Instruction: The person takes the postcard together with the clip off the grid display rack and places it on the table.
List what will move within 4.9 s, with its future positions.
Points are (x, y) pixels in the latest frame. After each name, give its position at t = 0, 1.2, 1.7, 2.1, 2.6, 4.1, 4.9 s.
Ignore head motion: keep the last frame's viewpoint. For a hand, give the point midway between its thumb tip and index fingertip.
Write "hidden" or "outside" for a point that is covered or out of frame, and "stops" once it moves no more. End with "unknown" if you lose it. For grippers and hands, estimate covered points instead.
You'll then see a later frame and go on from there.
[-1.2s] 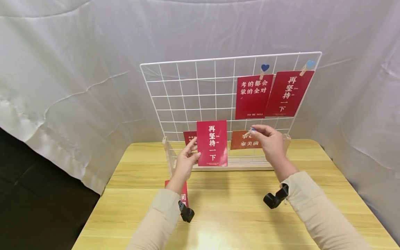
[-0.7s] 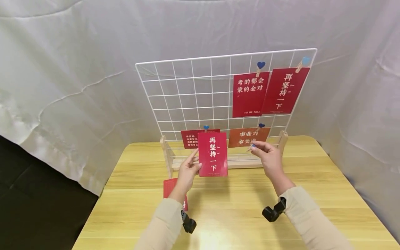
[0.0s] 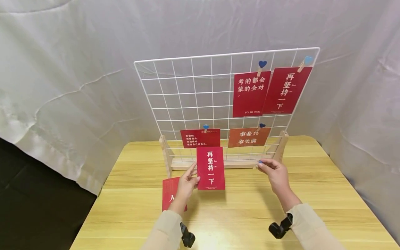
red postcard reading 再坚持一下: (211, 168) (201, 185) (202, 187) (202, 189) (203, 190) stops
blue heart wooden clip: (258, 164) (283, 190) (291, 198) stops
left hand: (198, 169) (190, 185) (191, 187) (191, 189) (192, 191) (188, 182) (198, 163)
right hand: (262, 163) (285, 187) (292, 194) (293, 196) (294, 196) (290, 184) (281, 159)

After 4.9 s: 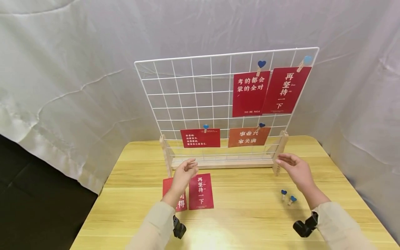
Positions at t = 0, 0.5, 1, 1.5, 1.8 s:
left hand: (198, 163) (202, 148) (214, 135) (223, 119) (230, 113)
right hand: (281, 159) (274, 142) (269, 120) (268, 95) (268, 79)

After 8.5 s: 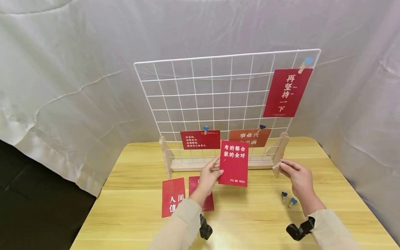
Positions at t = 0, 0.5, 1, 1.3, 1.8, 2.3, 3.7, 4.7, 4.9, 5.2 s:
red postcard reading 考的都会 蒙的全对: (234, 163) (232, 176) (232, 184) (231, 188) (231, 191) (231, 193) (234, 197) stops
dark blue heart wooden clip: (277, 165) (281, 178) (286, 192) (290, 201) (294, 211) (296, 212) stops
left hand: (222, 163) (222, 175) (221, 183) (221, 186) (221, 190) (221, 192) (222, 193) (231, 167) (233, 163) (236, 155)
right hand: (285, 163) (286, 176) (290, 188) (292, 196) (294, 205) (298, 207) (303, 202) (299, 171) (298, 161) (298, 149)

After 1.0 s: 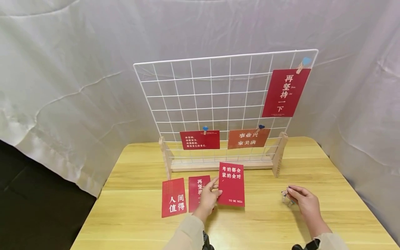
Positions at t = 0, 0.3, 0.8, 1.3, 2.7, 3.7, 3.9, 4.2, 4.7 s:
red postcard reading 考的都会 蒙的全对: (231, 184) (230, 188) (230, 191) (231, 193) (234, 197) stops
dark blue heart wooden clip: (286, 192) (289, 200) (293, 210) (296, 211) stops
left hand: (221, 183) (221, 186) (221, 190) (221, 192) (222, 193) (230, 167) (232, 163) (235, 155) (243, 139)
right hand: (289, 187) (291, 196) (294, 204) (297, 207) (302, 202) (298, 170) (297, 161) (296, 148) (297, 126)

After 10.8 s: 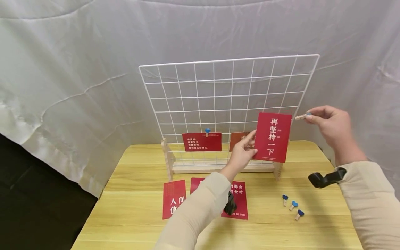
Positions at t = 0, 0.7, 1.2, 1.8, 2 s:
red postcard reading 再坚持一下: (273, 138) (265, 159) (262, 173) (262, 187) (262, 191)
light blue heart wooden clip: (304, 117) (297, 149) (293, 171) (290, 194) (289, 199)
left hand: (258, 139) (252, 161) (250, 173) (251, 186) (250, 189)
right hand: (306, 116) (300, 148) (299, 170) (294, 191) (292, 197)

